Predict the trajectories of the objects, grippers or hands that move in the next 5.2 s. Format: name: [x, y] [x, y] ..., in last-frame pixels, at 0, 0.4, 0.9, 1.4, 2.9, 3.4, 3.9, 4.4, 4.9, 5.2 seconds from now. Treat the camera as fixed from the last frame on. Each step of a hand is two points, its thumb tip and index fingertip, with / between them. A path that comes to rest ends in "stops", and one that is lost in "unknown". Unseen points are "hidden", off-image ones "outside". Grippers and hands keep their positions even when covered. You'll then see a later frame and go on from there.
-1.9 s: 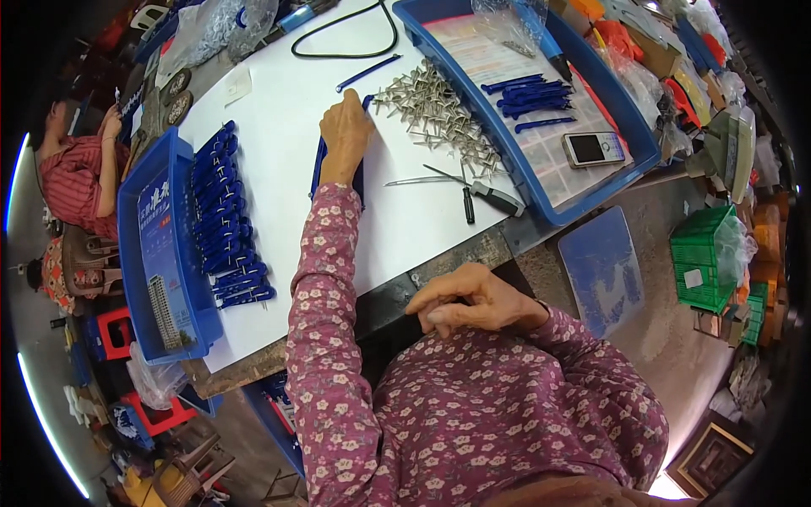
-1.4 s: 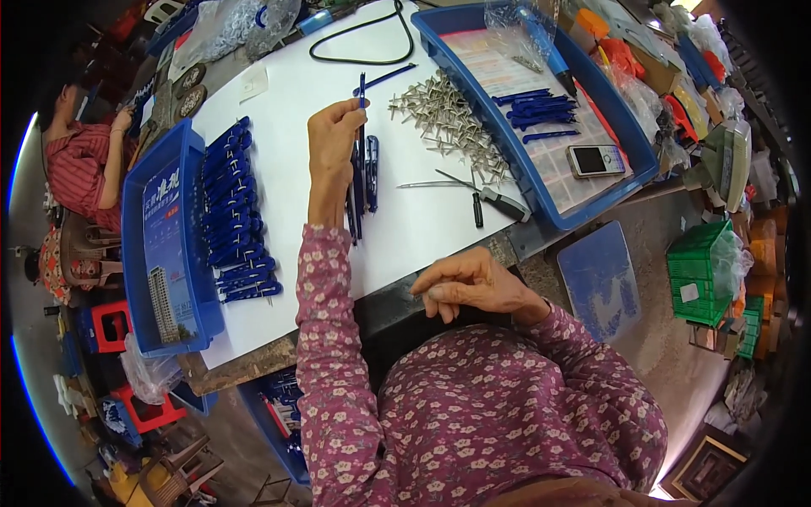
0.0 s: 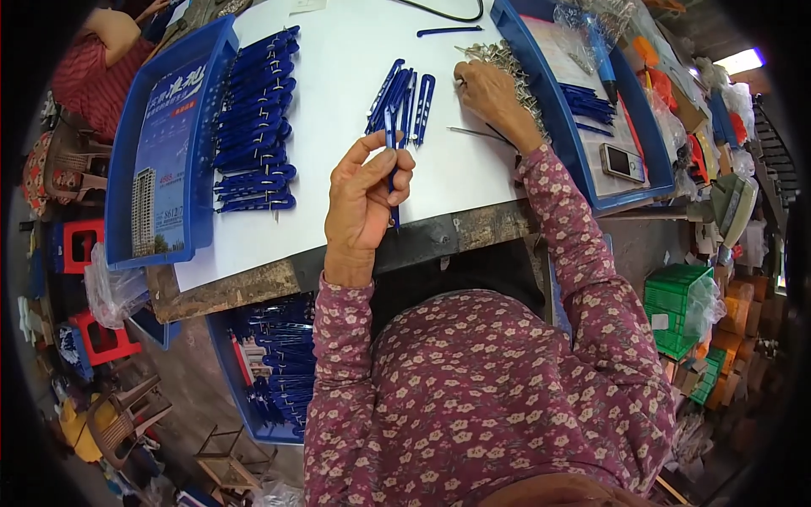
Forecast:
blue plastic compass leg: [393, 167] [399, 176] [422, 177] [426, 178] [447, 170] [449, 174] [452, 178] [453, 180] [443, 183] [441, 182]
metal threaded pin with thumbwheel: hidden [445, 98] [445, 150] [446, 157] [455, 181] [463, 182] [465, 187] [471, 192] [458, 193] [455, 193]
left hand: [385, 152]/[392, 138] [381, 149]/[402, 141] [410, 151]/[432, 146] [421, 153]/[439, 149] [450, 178]/[460, 175] [461, 180]/[462, 181] [461, 184]/[462, 191] [462, 185]/[461, 191] [449, 189]/[449, 195] [448, 188]/[448, 197]
right hand: [464, 84]/[464, 79] [444, 103]/[448, 97] [454, 154]/[446, 152] [452, 163]/[448, 167] [462, 183]/[461, 177] [462, 195]/[473, 177] [480, 185]/[469, 202] [466, 196]/[470, 186] [468, 189]/[463, 211] [457, 198]/[457, 190]

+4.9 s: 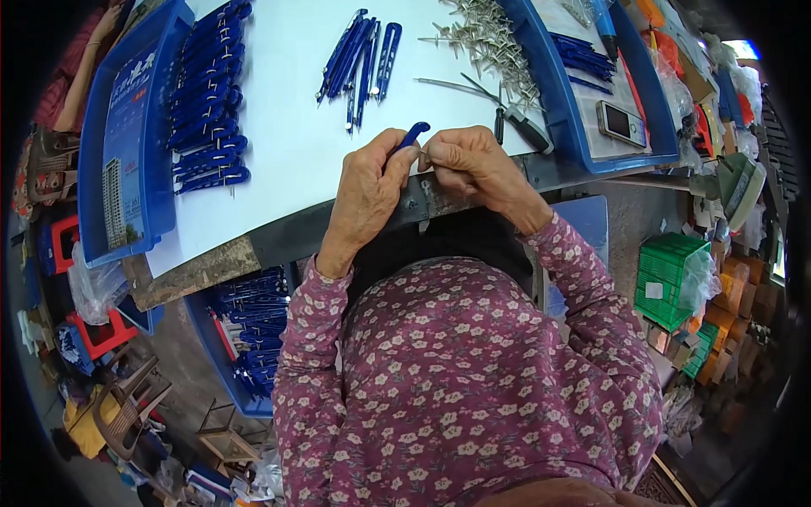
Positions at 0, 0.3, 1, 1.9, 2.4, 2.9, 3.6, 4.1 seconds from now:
blue plastic compass leg: [407, 142] [404, 141] [401, 138] [392, 135] [394, 138] [391, 164] [398, 162] [408, 164]
metal threaded pin with thumbwheel: [423, 153] [422, 153] [425, 150] [409, 148] [421, 142] [441, 137] [430, 145] [440, 147]
left hand: [413, 149]/[415, 155] [412, 148]/[414, 158] [416, 144]/[419, 156] [405, 142]/[409, 146] [403, 139]/[411, 146] [376, 133]/[400, 138] [391, 130]/[410, 133] [408, 138]/[418, 139]
right hand: [434, 148]/[431, 173] [424, 158]/[424, 150] [419, 161]/[425, 148] [413, 147]/[411, 157] [410, 154]/[410, 130] [437, 146]/[424, 137] [431, 161]/[422, 151] [436, 156]/[429, 153]

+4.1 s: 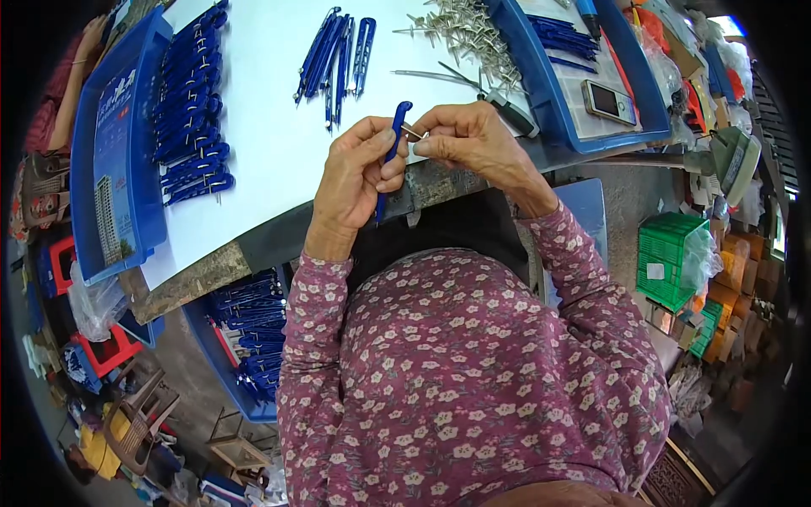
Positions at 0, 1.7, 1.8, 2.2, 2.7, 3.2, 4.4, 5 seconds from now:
blue plastic compass leg: [389, 156] [391, 133] [388, 131] [391, 134] [382, 132] stops
metal threaded pin with thumbwheel: [419, 136] [416, 145] [411, 145] [411, 149] [402, 142] [395, 143] [399, 145] [407, 145]
left hand: [387, 129]/[398, 129] [404, 141]/[408, 148] [401, 139]/[405, 147] [398, 142]/[403, 150] [392, 137]/[399, 146] [387, 137]/[390, 150] [387, 135]/[389, 149] [388, 137]/[385, 136]
right hand: [416, 145]/[410, 143] [416, 154]/[418, 145] [417, 150]/[416, 149] [423, 138]/[413, 161] [410, 141]/[410, 150] [402, 145]/[396, 165] [409, 132]/[399, 169] [414, 120]/[404, 156]

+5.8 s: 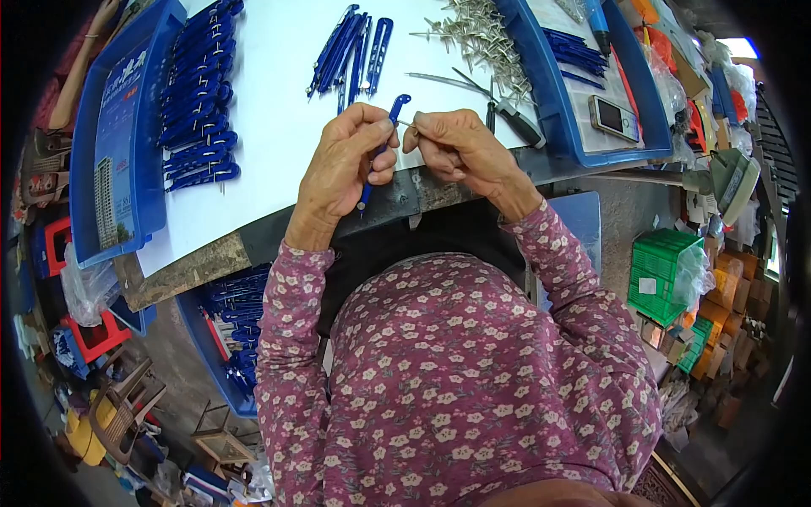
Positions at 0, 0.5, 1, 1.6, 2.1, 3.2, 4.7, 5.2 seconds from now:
blue plastic compass leg: [379, 150] [392, 111] [400, 103] [389, 122] [381, 137] [389, 133] [396, 112] [400, 123]
metal threaded pin with thumbwheel: [413, 127] [403, 127] [407, 125] [407, 122] [408, 111] [423, 106] [425, 88] [434, 94]
left hand: [387, 121]/[390, 124] [391, 107]/[396, 120] [399, 108]/[401, 119] [400, 124]/[400, 121] [397, 112]/[401, 110] [393, 114]/[401, 107] [412, 98]/[414, 92] [409, 105]/[413, 102]
right hand: [423, 114]/[411, 148] [415, 124]/[408, 154] [409, 126]/[416, 139] [410, 129]/[412, 135] [417, 115]/[412, 131] [424, 119]/[425, 118] [429, 108]/[436, 92] [426, 104]/[427, 90]

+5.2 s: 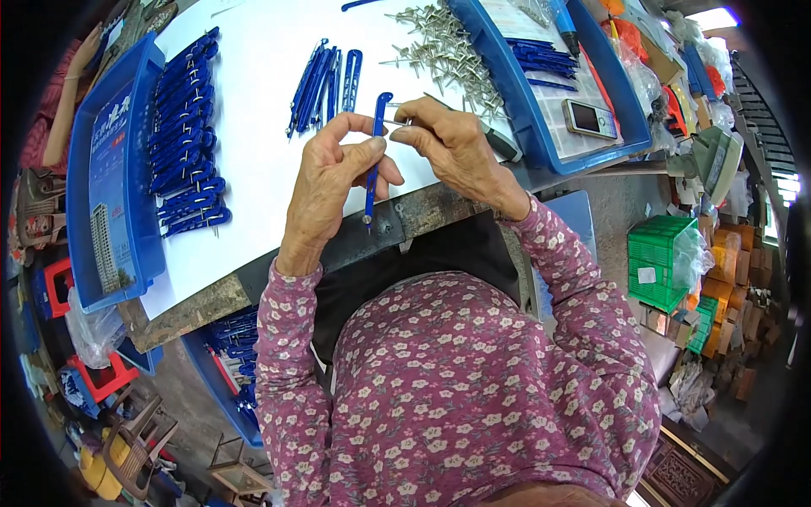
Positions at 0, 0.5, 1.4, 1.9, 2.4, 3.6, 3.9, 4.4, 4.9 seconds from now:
blue plastic compass leg: [375, 157] [362, 157] [362, 178] [360, 176] [367, 181] [342, 168] [342, 169] [353, 165] [363, 158]
metal threaded pin with thumbwheel: [405, 123] [383, 131] [390, 148] [382, 146] [383, 151] [348, 136] stops
thin metal needle file: [412, 105] [412, 105] [412, 105] [412, 105] [412, 105] [402, 107] [386, 112] [381, 135] [381, 138]
left hand: [381, 139]/[386, 135] [372, 145]/[374, 131] [368, 160]/[373, 150] [366, 157]/[371, 148] [372, 162]/[378, 154] [328, 138]/[350, 137] [331, 138]/[351, 135] [346, 139]/[359, 135] [358, 135]/[367, 129]
right hand: [398, 135]/[398, 120] [395, 132]/[387, 148] [393, 138]/[389, 167] [387, 141]/[389, 170] [389, 154]/[392, 171] [423, 119]/[420, 102] [400, 121]/[394, 104] [395, 142]/[383, 127] [392, 147]/[382, 134]

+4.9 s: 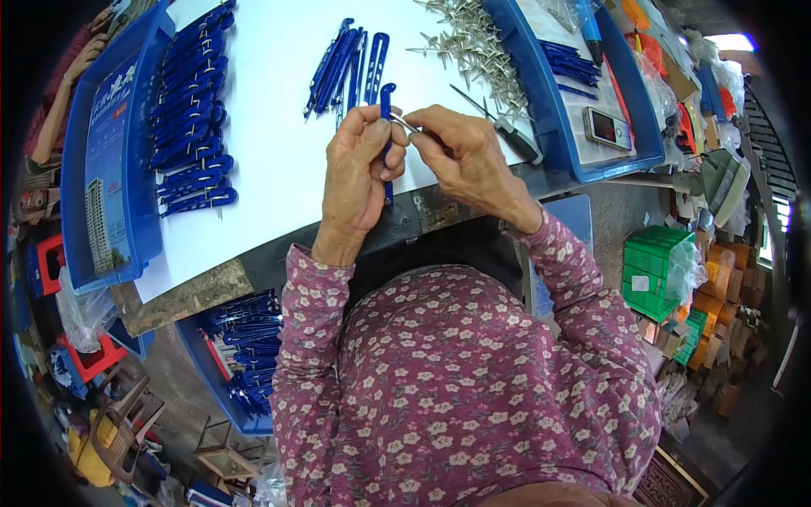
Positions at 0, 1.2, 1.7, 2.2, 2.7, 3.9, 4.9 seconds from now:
blue plastic compass leg: [387, 146] [377, 162] [384, 171] [387, 181] [397, 181] [344, 163] [356, 167]
metal threaded pin with thumbwheel: [373, 121] [373, 121] [373, 121] [373, 121] [373, 121] [373, 121] [401, 119]
thin metal needle file: [411, 127] [412, 131] [413, 128] [421, 131] [433, 134] [449, 82] [431, 86]
left hand: [383, 121]/[392, 116] [371, 133]/[392, 129] [385, 142]/[404, 142] [390, 149]/[414, 150] [403, 152]/[428, 153] [336, 134]/[351, 129] [340, 131]/[364, 122]
right hand: [418, 138]/[409, 123] [425, 135]/[410, 123] [443, 117]/[424, 112] [449, 118]/[442, 116] [459, 119]/[451, 118] [462, 95]/[451, 81] [407, 123]/[404, 123]

